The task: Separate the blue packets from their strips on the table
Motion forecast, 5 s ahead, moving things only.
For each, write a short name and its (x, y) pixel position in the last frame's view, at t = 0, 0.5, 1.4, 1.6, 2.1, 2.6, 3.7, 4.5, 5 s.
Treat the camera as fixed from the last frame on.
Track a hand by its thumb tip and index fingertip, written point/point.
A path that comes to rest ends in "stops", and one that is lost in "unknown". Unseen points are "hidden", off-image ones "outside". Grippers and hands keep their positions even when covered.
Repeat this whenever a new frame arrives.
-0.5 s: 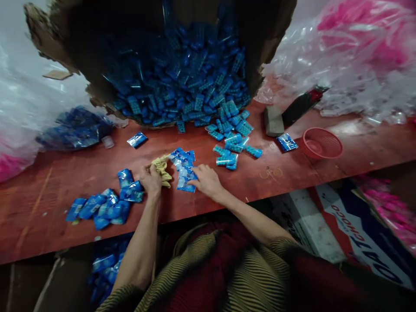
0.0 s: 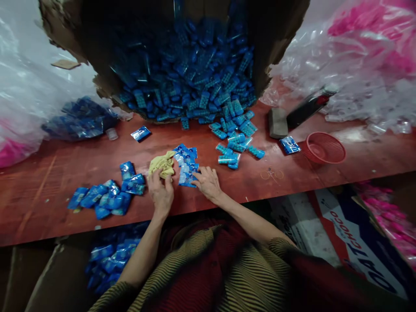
flat blue wrapper sleeve: hidden (189, 178) (177, 185) (177, 183) (186, 179) (186, 181) (186, 179) (166, 167) (166, 167)
right hand: (192, 180)/(192, 176) (194, 175)/(193, 172) (191, 170)/(190, 167) (194, 167)/(193, 158) (191, 172)/(192, 179) (191, 175)/(191, 176) (200, 170)/(196, 169) (191, 173)/(195, 181) (217, 163)/(217, 158)

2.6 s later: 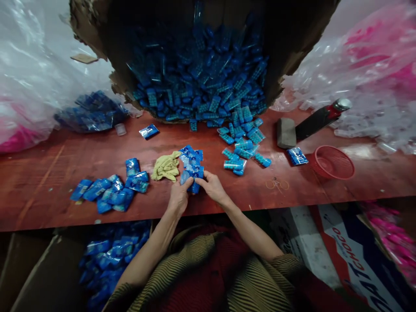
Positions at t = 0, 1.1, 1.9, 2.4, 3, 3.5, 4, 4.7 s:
flat blue wrapper sleeve: (191, 183) (191, 180) (172, 167) stops
teal dotted plastic pack: (233, 165) (233, 165) (233, 165) (232, 165) (217, 179) (208, 183) (208, 187) (195, 188)
left hand: (195, 177)/(192, 177) (195, 177)/(191, 179) (193, 179)/(192, 181) (188, 178)/(188, 182) (185, 180)/(189, 184) (186, 181)/(191, 185) (186, 177)/(190, 181) (191, 179)/(190, 180)
right hand: (196, 177)/(196, 178) (205, 172)/(201, 172) (196, 175)/(199, 183) (223, 168)/(223, 163) (209, 185)/(206, 173) (205, 189)/(201, 178) (203, 192)/(200, 179) (198, 193)/(192, 183)

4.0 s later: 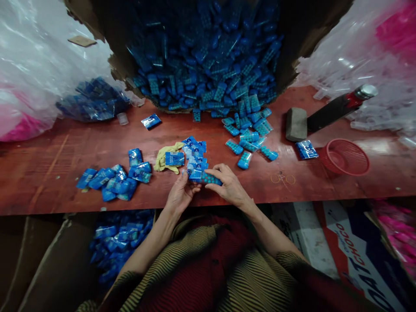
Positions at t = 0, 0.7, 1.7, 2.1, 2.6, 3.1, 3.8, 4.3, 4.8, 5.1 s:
teal dotted plastic pack: (211, 179) (197, 180) (196, 180) (199, 180) (202, 181) (201, 180) (202, 179) (199, 176) (198, 179) (201, 183)
left hand: (189, 169)/(193, 173) (193, 171)/(192, 171) (194, 172)/(196, 170) (198, 178)/(202, 172) (202, 181)/(207, 175) (201, 179)/(204, 174) (206, 180)/(207, 175) (202, 176)/(203, 171) (201, 176)/(198, 172) (202, 180)/(203, 175)
right hand: (206, 184)/(202, 171) (200, 185)/(194, 175) (202, 185)/(202, 177) (204, 187)/(205, 165) (205, 187)/(204, 161) (206, 182)/(203, 166) (208, 181)/(203, 168) (204, 182)/(201, 171) (202, 185)/(202, 179) (203, 190)/(203, 169)

